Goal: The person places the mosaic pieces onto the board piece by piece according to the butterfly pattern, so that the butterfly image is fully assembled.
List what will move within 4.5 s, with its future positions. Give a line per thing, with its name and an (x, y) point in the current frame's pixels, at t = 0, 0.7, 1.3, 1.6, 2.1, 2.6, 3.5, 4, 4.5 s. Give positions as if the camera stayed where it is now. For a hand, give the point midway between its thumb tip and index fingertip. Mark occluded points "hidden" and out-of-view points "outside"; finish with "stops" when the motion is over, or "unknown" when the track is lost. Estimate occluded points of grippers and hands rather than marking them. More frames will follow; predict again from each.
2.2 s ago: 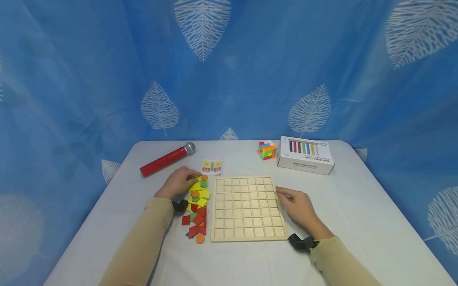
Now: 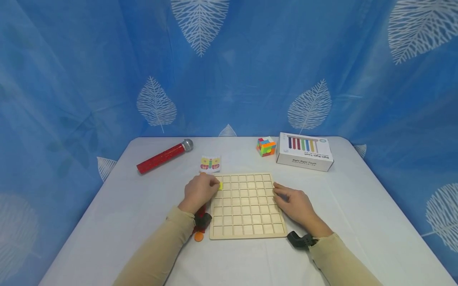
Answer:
yellow square mosaic tile: (194, 184) (194, 184) (197, 184) (196, 184) (202, 181) (223, 183) (227, 187) stops
left hand: (220, 186) (196, 169) (196, 185) (197, 185) (202, 179) (222, 182) (226, 187) (200, 171) (191, 186)

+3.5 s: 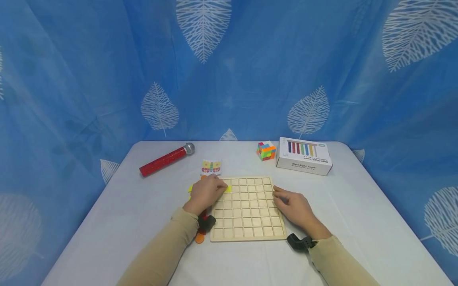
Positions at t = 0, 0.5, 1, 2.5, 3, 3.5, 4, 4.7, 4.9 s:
yellow mosaic tile: hidden (196, 185) (196, 185) (196, 185) (199, 180) (234, 186) (235, 188) stops
left hand: (227, 190) (201, 173) (193, 188) (194, 185) (201, 177) (236, 182) (237, 186) (235, 188) (225, 174)

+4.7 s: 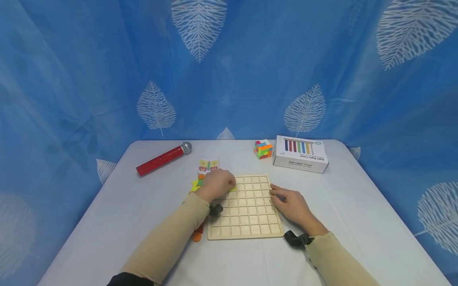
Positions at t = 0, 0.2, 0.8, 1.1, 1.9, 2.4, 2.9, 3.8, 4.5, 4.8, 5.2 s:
orange round mosaic tile: (201, 176) (201, 176) (202, 177) (201, 178) (229, 182) (241, 187) stops
left hand: (232, 186) (222, 173) (201, 177) (201, 178) (229, 181) (242, 185) (242, 186) (193, 186) (196, 183) stops

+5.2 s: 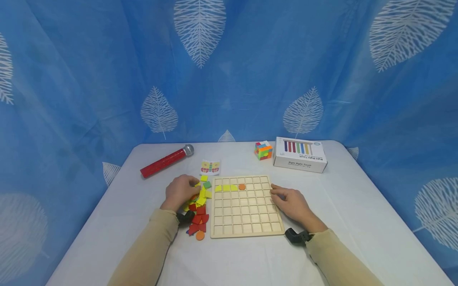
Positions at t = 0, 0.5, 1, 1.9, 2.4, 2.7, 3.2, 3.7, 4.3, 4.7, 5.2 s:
yellow mosaic tile: (198, 185) (195, 182) (209, 181) (251, 185) stops
left hand: (200, 186) (194, 183) (209, 180) (250, 185) (249, 190) (247, 190) (212, 173) (205, 179) (202, 181) (200, 179) (207, 172)

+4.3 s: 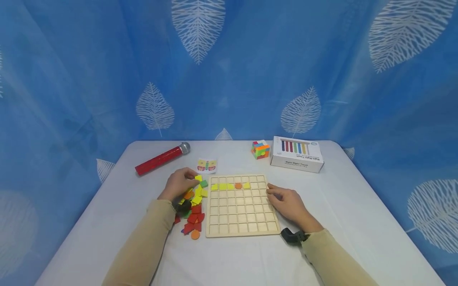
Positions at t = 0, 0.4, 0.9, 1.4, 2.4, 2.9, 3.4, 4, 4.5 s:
yellow square mosaic tile: (198, 179) (198, 178) (205, 172) (244, 183) (255, 186) stops
yellow mosaic tile: (181, 207) (181, 207) (181, 207) (181, 207) (181, 207) (181, 207) (180, 206) (177, 202) (177, 198)
left hand: (199, 180) (197, 178) (204, 171) (242, 180) (252, 183) (192, 179) (181, 207) (179, 205) (178, 199)

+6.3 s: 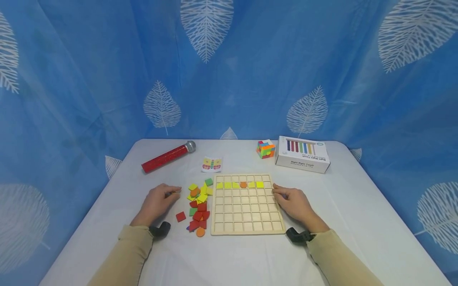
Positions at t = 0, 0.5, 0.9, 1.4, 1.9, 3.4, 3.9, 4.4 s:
yellow mosaic tile: (179, 192) (182, 190) (185, 186) (224, 183) (258, 184) (269, 184) stops
left hand: (181, 194) (183, 189) (189, 186) (224, 182) (259, 180) (245, 176) (190, 180) (194, 189)

